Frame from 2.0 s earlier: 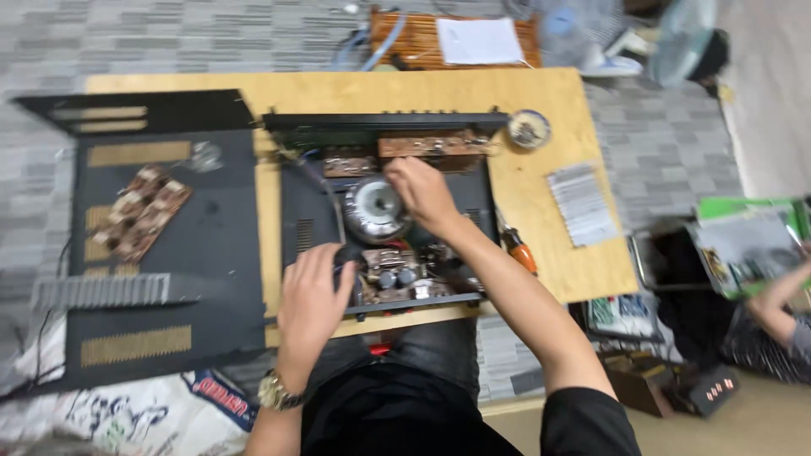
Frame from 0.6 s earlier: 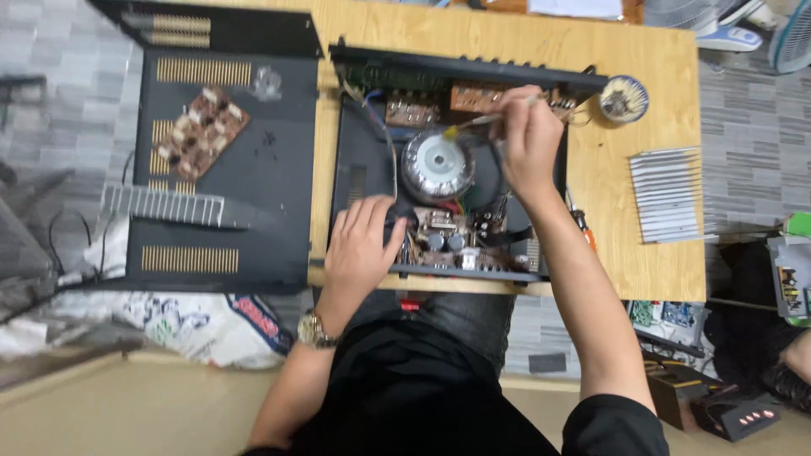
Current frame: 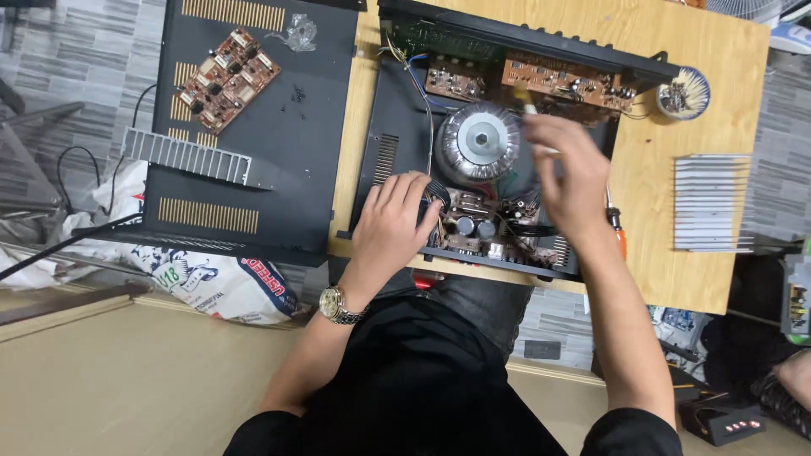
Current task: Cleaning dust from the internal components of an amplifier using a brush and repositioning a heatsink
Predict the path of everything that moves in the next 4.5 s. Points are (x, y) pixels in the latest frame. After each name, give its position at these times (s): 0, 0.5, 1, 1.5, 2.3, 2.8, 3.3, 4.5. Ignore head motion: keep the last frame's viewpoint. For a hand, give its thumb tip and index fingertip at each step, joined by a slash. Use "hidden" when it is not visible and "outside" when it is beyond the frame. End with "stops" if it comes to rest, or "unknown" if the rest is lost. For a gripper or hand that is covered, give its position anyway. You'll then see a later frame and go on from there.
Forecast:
white-handled brush with yellow bristles: (533, 117) (534, 193) (485, 246) (490, 229) (501, 217) (537, 201) (577, 194) (602, 193)
finned aluminium heatsink: (188, 156) (188, 156) (188, 156) (188, 156) (202, 166) (203, 169) (411, 129) (551, 116)
left hand: (438, 203)/(429, 180) (443, 208)/(436, 168) (440, 240)/(431, 231) (273, 96)/(256, 81) (188, 190)/(206, 127) (165, 159)/(188, 150) (387, 156)/(388, 98) (504, 144)/(525, 96)
right hand: (534, 140)/(522, 137) (600, 227)/(572, 233) (516, 261)/(517, 241) (518, 245)/(510, 236) (525, 237)/(517, 230) (552, 235)/(540, 224) (575, 232)/(564, 223) (596, 235)/(583, 221)

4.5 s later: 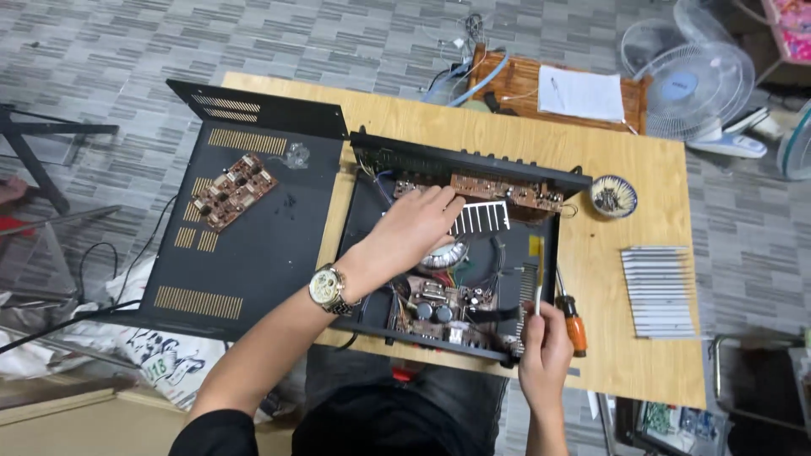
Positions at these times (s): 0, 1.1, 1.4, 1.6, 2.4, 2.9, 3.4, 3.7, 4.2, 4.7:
white-handled brush with yellow bristles: (539, 281) (522, 264) (521, 245) (435, 271) (456, 280) (445, 280) (516, 252) (519, 248) (505, 261) (479, 266)
finned aluminium heatsink: (461, 219) (432, 221) (418, 221) (418, 224) (418, 225) (422, 228) (409, 230) (414, 230) stops
left hand: (448, 240)/(458, 204) (398, 253)/(397, 212) (395, 252)/(393, 218) (398, 253)/(395, 222) (406, 259)/(420, 220) (406, 264)/(417, 226) (402, 263)/(411, 226) (404, 261)/(413, 224) (403, 261)/(411, 226) (402, 261)/(408, 228)
right hand: (537, 318)/(528, 307) (524, 304)/(521, 288) (527, 289)/(522, 275) (454, 309)/(452, 293) (468, 308)/(469, 300) (471, 305)/(466, 296) (528, 289)/(520, 296) (528, 285)/(520, 279) (518, 300)/(517, 293) (484, 310)/(481, 297)

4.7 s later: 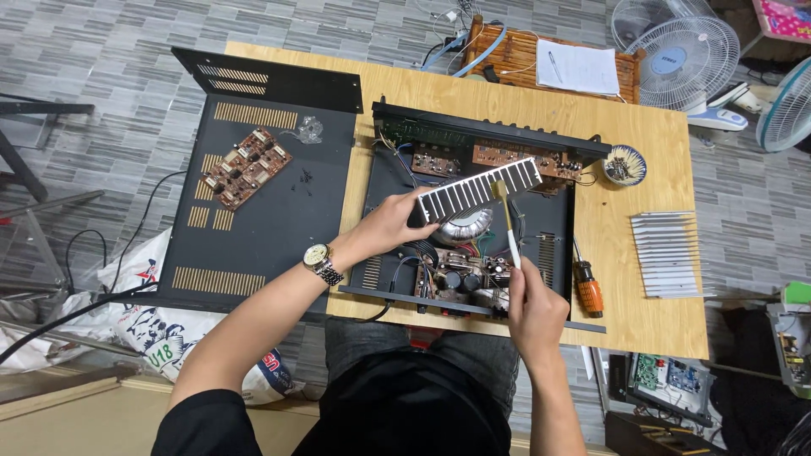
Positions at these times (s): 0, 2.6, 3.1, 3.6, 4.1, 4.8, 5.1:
white-handled brush with yellow bristles: (511, 233) hidden (543, 224) (512, 241) (476, 249) (566, 201) (569, 198)
left hand: (437, 231)/(441, 198) (449, 243)/(449, 209) (444, 238)/(440, 206) stops

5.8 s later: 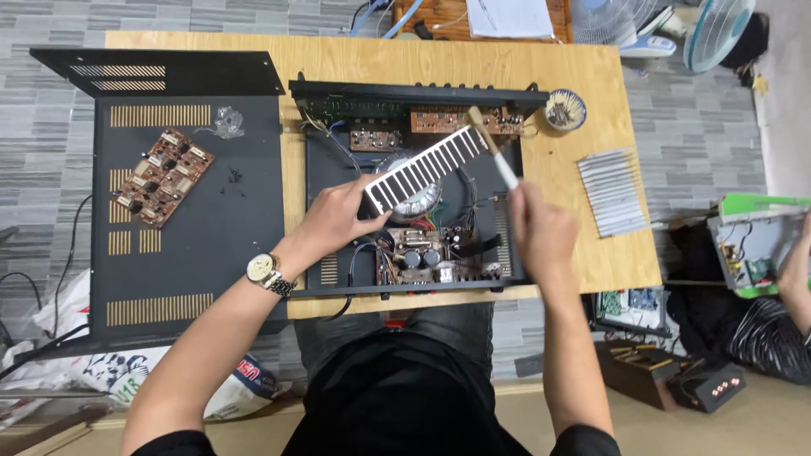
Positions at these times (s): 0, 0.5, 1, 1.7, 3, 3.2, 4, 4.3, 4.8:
white-handled brush with yellow bristles: (498, 157) (445, 212) (471, 199) (445, 212) (442, 231) (496, 194) (486, 197) (397, 262) (480, 205)
right hand: (506, 199)/(508, 196) (466, 239)/(468, 243) (481, 239)/(479, 234) (480, 230)/(484, 244) (467, 248)/(476, 264) (509, 230)/(511, 243) (496, 233)/(498, 243) (443, 270)/(453, 280) (491, 234)/(500, 246)

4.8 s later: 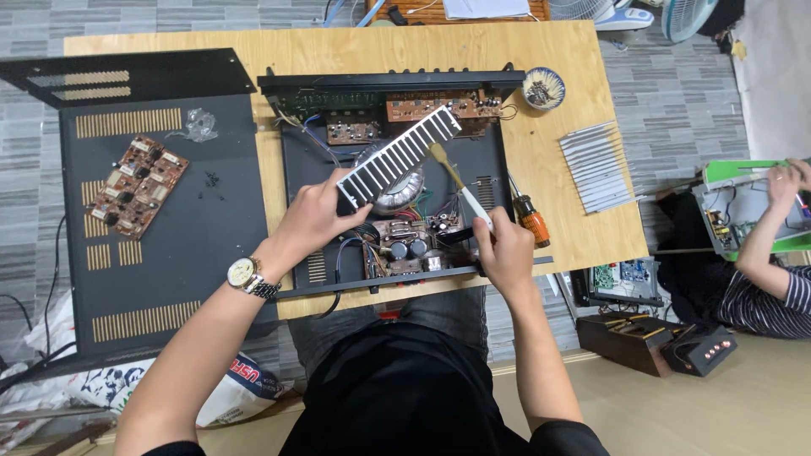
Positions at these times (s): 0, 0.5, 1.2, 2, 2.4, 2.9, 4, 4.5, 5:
white-handled brush with yellow bristles: (464, 191) (457, 192) (466, 181) (473, 182) (447, 179) (440, 158) (487, 183) (449, 118) (442, 176)
left hand: (366, 210)/(357, 180) (368, 210)/(356, 180) (365, 209)/(357, 182) (372, 214)/(361, 177) (377, 227)/(367, 172) (378, 220)/(388, 173) (416, 217)/(405, 160) (417, 218)/(412, 156) (423, 216)/(417, 158)
right hand: (477, 220)/(487, 231) (473, 220)/(483, 233) (473, 215)/(483, 226) (462, 203)/(452, 207) (439, 203)/(428, 207) (433, 196)/(420, 203) (486, 224)/(457, 225) (470, 157)/(458, 129) (465, 217)/(451, 189)

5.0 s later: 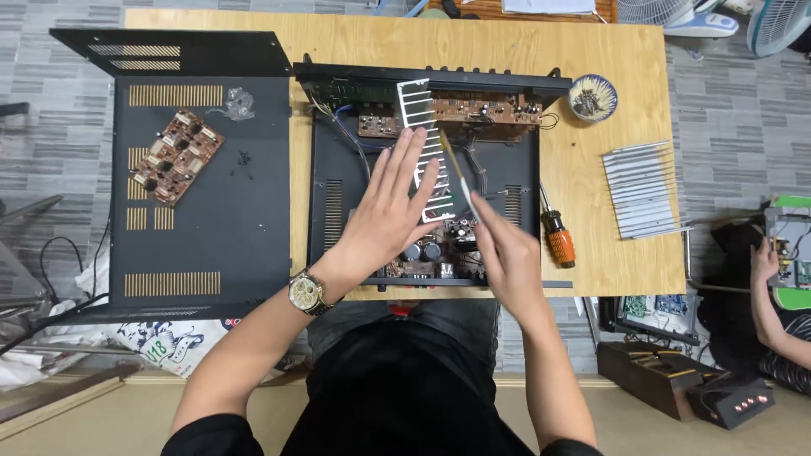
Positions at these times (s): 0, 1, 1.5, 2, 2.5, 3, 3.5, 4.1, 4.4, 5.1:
white-handled brush with yellow bristles: (463, 182) (435, 142) (480, 244) (425, 146) (487, 220) (428, 181) (462, 186) (439, 184) (450, 222) (449, 232)
finned aluminium heatsink: (424, 149) (412, 147) (403, 147) (405, 147) (406, 147) (403, 149) (405, 147) (414, 155) (406, 158) (397, 159)
left hand: (438, 220)/(437, 161) (432, 219)/(417, 146) (427, 219)/(410, 145) (425, 219)/(412, 147) (431, 220)/(416, 147) (424, 222)/(403, 149) (426, 220)/(406, 148) (428, 222)/(412, 150) (417, 226)/(404, 153) (391, 224)/(379, 150)
right hand: (481, 228)/(471, 197) (452, 195)/(443, 158) (507, 288)/(496, 259) (438, 202)/(430, 163) (508, 272)/(498, 236) (442, 232)/(432, 196) (482, 239)/(472, 199) (446, 231)/(442, 195) (458, 259)/(453, 221) (467, 260)/(452, 234)

